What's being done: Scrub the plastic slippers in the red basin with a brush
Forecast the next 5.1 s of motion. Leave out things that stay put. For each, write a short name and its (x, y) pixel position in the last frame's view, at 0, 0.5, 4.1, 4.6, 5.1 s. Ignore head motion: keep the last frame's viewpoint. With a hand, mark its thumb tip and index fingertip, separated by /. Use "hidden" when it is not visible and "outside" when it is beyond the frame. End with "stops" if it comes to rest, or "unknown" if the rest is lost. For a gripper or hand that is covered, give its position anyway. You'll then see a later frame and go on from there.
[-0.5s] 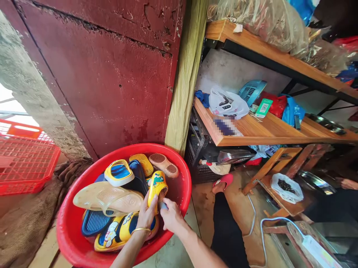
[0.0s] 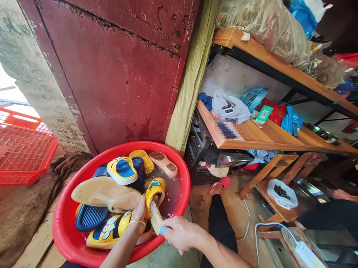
scrub brush with blue handle: (157, 218) (158, 201) (158, 203) (162, 194) (168, 175)
right hand: (166, 233)/(163, 242) (158, 212)/(156, 212) (174, 216)/(168, 217) (174, 213)/(168, 210) (172, 197)/(167, 189)

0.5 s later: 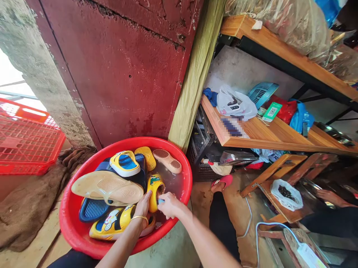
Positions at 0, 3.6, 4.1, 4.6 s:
scrub brush with blue handle: (159, 198) (160, 200) (163, 191) (170, 173)
right hand: (160, 209)/(157, 209) (175, 214)/(169, 214) (176, 210)/(170, 207) (174, 194)/(169, 186)

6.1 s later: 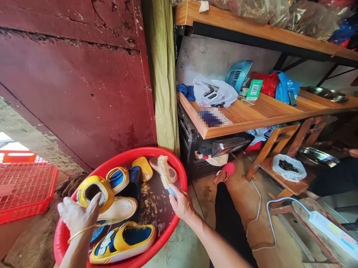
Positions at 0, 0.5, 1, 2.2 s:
scrub brush with blue handle: (166, 176) (170, 174) (174, 172) (151, 189)
small pinkish-beige flip-flop: (163, 170) (163, 170) (162, 171) (144, 203)
right hand: (172, 196)/(169, 184) (176, 194)/(173, 182) (178, 191)/(176, 181) (164, 207)/(156, 198)

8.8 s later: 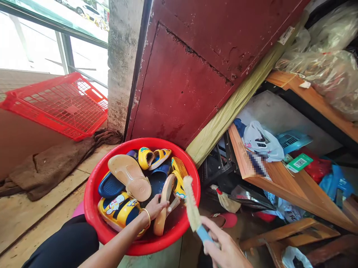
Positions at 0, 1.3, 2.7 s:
scrub brush with blue handle: (194, 212) (166, 192) (177, 191)
small pinkish-beige flip-flop: (164, 204) (159, 216) (164, 207)
left hand: (168, 203)/(165, 199) (166, 206)/(168, 199) (171, 202)/(172, 197)
right hand: (202, 241)/(196, 221) (170, 218)/(170, 200) (186, 216)/(178, 201)

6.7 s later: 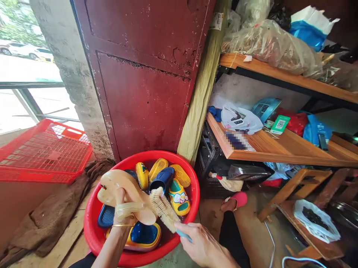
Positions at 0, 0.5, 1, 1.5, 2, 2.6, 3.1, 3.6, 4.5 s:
scrub brush with blue handle: (167, 212) (177, 199) (184, 196) (190, 203) (188, 203) (189, 203) (187, 200) (161, 207) (163, 205)
small pinkish-beige flip-flop: (129, 197) (137, 178) (155, 171) stops
yellow and blue cartoon slide slipper: (138, 236) (138, 236) (138, 236) (138, 236) (141, 215) (145, 188) (156, 198) (151, 205) (156, 201)
left hand: (125, 189)/(132, 185) (134, 180)/(136, 178) (156, 193)/(154, 186) (161, 213)/(160, 203) unknown
right hand: (183, 238)/(173, 225) (183, 222)/(180, 208) (186, 217)/(184, 207) (189, 215)/(187, 206) (187, 215)/(185, 206) (187, 215)/(186, 205) (186, 219)/(187, 208) (170, 234)/(166, 215) (168, 226)/(163, 214)

